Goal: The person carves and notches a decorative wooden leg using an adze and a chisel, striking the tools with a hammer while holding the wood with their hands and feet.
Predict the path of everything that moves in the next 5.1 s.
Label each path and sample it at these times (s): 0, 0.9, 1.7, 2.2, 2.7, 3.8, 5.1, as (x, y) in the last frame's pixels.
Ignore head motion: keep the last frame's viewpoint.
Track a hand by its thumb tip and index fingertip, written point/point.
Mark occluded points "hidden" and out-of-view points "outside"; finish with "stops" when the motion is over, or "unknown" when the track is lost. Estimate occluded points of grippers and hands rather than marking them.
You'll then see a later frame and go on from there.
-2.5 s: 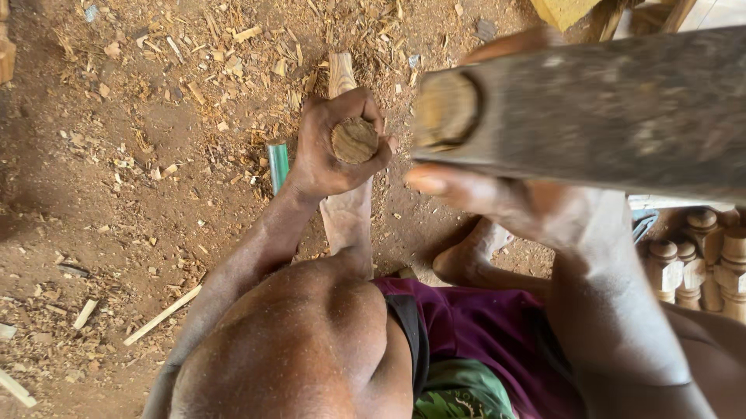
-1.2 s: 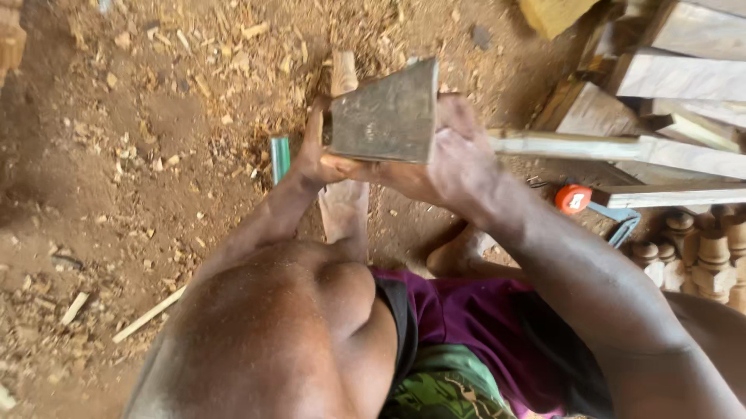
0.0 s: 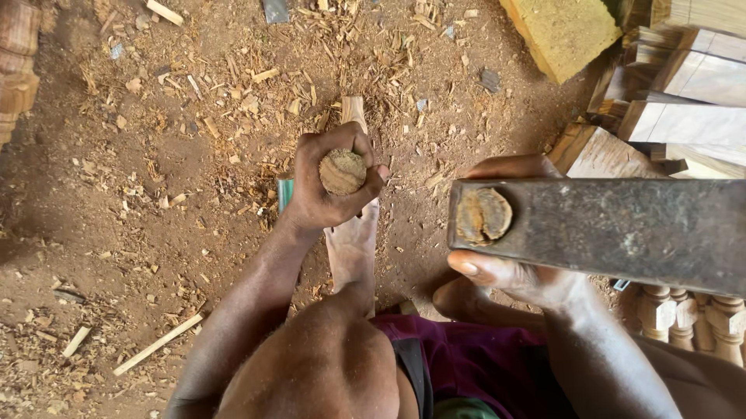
metal adze hammer with wooden handle: (559, 227) (498, 190) (500, 215) (521, 220) (366, 161) (492, 231) (395, 140)
chisel with bright green handle: (343, 172) (383, 176) (377, 209) (311, 180) hidden (347, 159) hidden
left hand: (382, 167)/(370, 151) (414, 184)/(401, 155) (394, 175)/(388, 179) (366, 162)/(352, 161) (325, 180)/(330, 130) (366, 143)/(343, 123) (378, 168)/(364, 139)
right hand: (453, 265)/(485, 181) (415, 187)/(434, 156) (410, 232)/(434, 169) (426, 242)/(454, 174) (356, 209)/(366, 160) (409, 251)/(409, 172) (365, 190)/(412, 160)

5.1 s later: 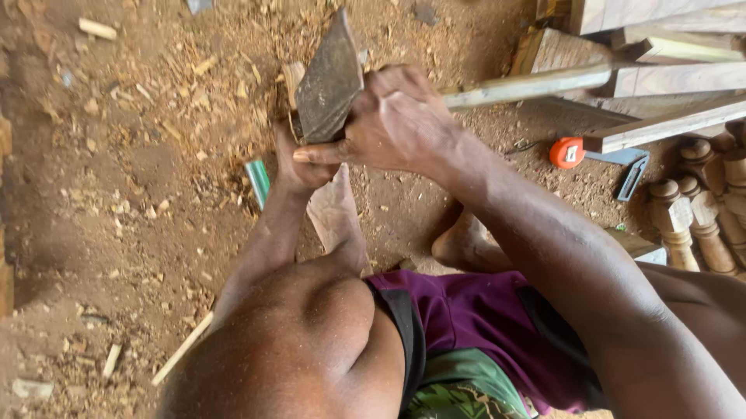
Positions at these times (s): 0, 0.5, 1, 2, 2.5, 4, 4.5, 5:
metal adze hammer with wooden handle: (350, 99) (409, 130) (472, 137) (525, 99) (515, 106) (409, 129) (398, 141) (443, 162)
chisel with bright green handle: hidden (306, 119) (231, 105) (230, 116) stops
chisel with dark green handle: (260, 189) (260, 189) (260, 189) (239, 125) (322, 82) hidden (317, 129) (334, 128)
left hand: (346, 133)/(323, 107) (327, 112)/(295, 104) (262, 98)/(251, 80) (267, 114)/(244, 101) (329, 80)/(319, 54) (355, 136)/(338, 122) (332, 147)/(333, 126) (354, 126)/(348, 113)
right hand: (332, 156)/(373, 115) (353, 181)/(340, 121) (402, 161)/(413, 99) (490, 111)/(478, 65) (479, 120)/(473, 71) (331, 164)/(348, 110) (337, 172)/(344, 124) (398, 194)/(381, 132)

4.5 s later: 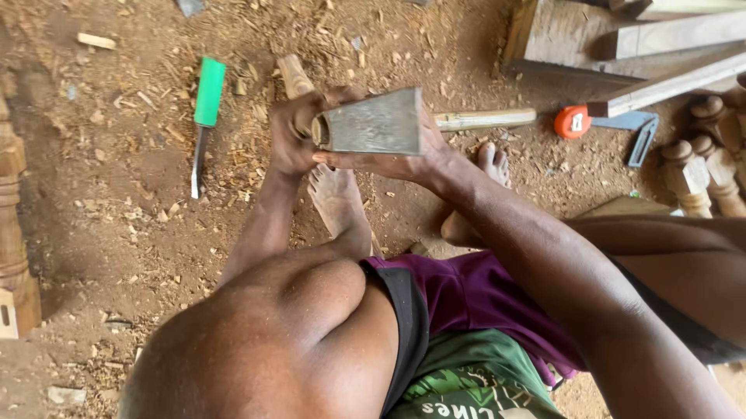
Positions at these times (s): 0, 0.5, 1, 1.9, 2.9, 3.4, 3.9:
metal adze hammer with wooden handle: (385, 122) (429, 135) (388, 126) (400, 127) (406, 128) (387, 124) (417, 144)
chisel with dark green handle: (305, 121) (322, 116) hidden hidden (282, 106) hidden hidden
left hand: (323, 137)/(324, 117) (340, 113)/(334, 101) (325, 144)/(299, 108) (332, 149)/(338, 110) (300, 94)/(289, 92) (326, 131)/(328, 111) (351, 157)/(358, 128)
right hand: (327, 160)/(330, 112) (383, 173)/(361, 113) (315, 168)/(321, 108) (326, 162)/(333, 77) (332, 162)/(336, 88) (320, 162)/(325, 87) (338, 175)/(339, 87)

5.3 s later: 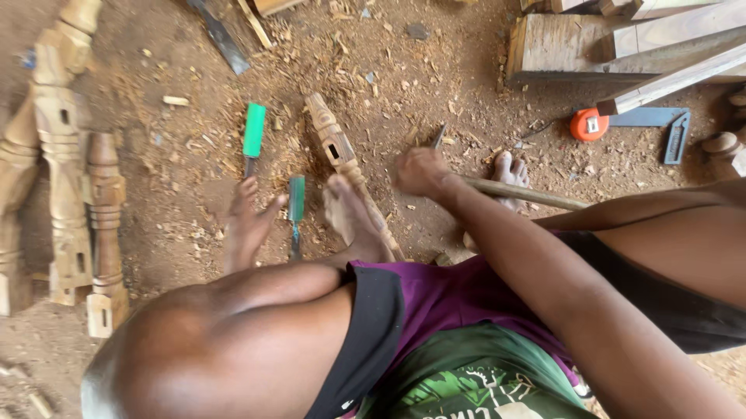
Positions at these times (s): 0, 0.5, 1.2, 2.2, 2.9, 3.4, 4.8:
turned wooden leg with mortise slots: (353, 177) (352, 174) (339, 103) (316, 106) (317, 220) (348, 288) (474, 207)
left hand: (284, 197)/(250, 180) (59, 220)/outside (227, 194)/(149, 113) (211, 138)/(135, 74) outside outside outside
right hand: (395, 181)/(411, 182) (363, 208)/(370, 200) (333, 114)/(338, 90) (314, 122)/(327, 101) (389, 163)/(381, 106) (427, 195)/(401, 131) (513, 82)/(519, 70)

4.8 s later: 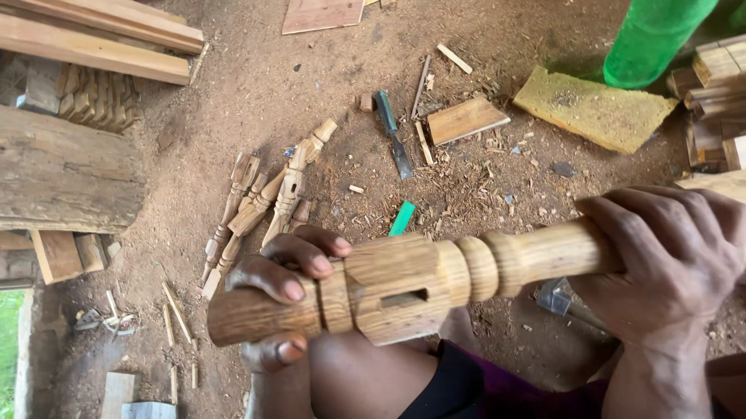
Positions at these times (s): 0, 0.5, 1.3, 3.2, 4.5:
turned wooden leg with mortise slots: (513, 258) (549, 235) (456, 201) hidden (413, 203)
left hand: (300, 353)/(302, 297) (317, 317)/(313, 266) (472, 223)/(466, 200) unknown
right hand: (589, 211)/(594, 204) (562, 193)/(564, 193) (482, 210)/(528, 165) (478, 311)/(491, 300) (472, 309)/(495, 276)

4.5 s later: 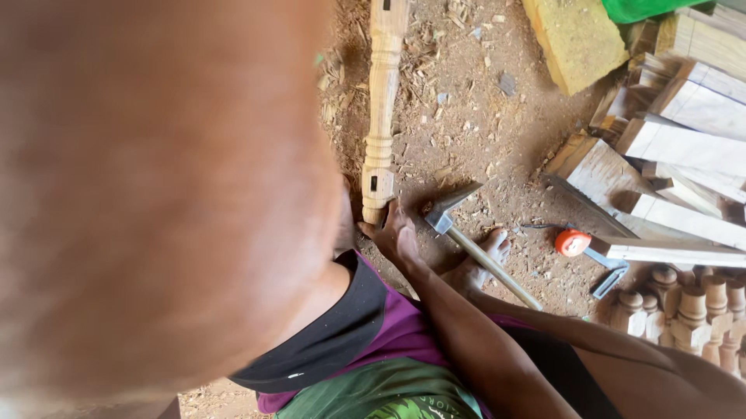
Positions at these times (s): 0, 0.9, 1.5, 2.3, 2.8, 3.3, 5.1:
metal adze hammer with wooden handle: (469, 244) (469, 244) (469, 244) (469, 244) (469, 244) (469, 244) (487, 251)
turned wooden leg with mortise slots: (382, 99) (422, 119) (472, 197) stops
left hand: (230, 169)/(185, 137) (545, 190)/(536, 87) (606, 325)/(654, 266) (438, 124)/(435, 121) (324, 143)/(325, 133) (315, 123)/(293, 73) unknown
right hand: (362, 224)/(394, 197) (386, 230)/(416, 206) (418, 229)/(415, 222) (423, 187)/(434, 177) (481, 174)/(491, 172) (495, 182)/(509, 173) (434, 205)/(438, 206)

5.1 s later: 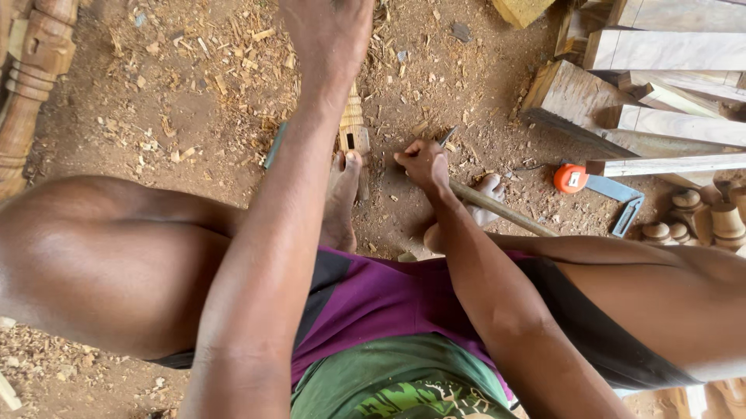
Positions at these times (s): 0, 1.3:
metal adze hammer with wooden handle: (464, 192) (481, 156)
right hand: (400, 157)/(405, 158) (403, 188)/(435, 159)

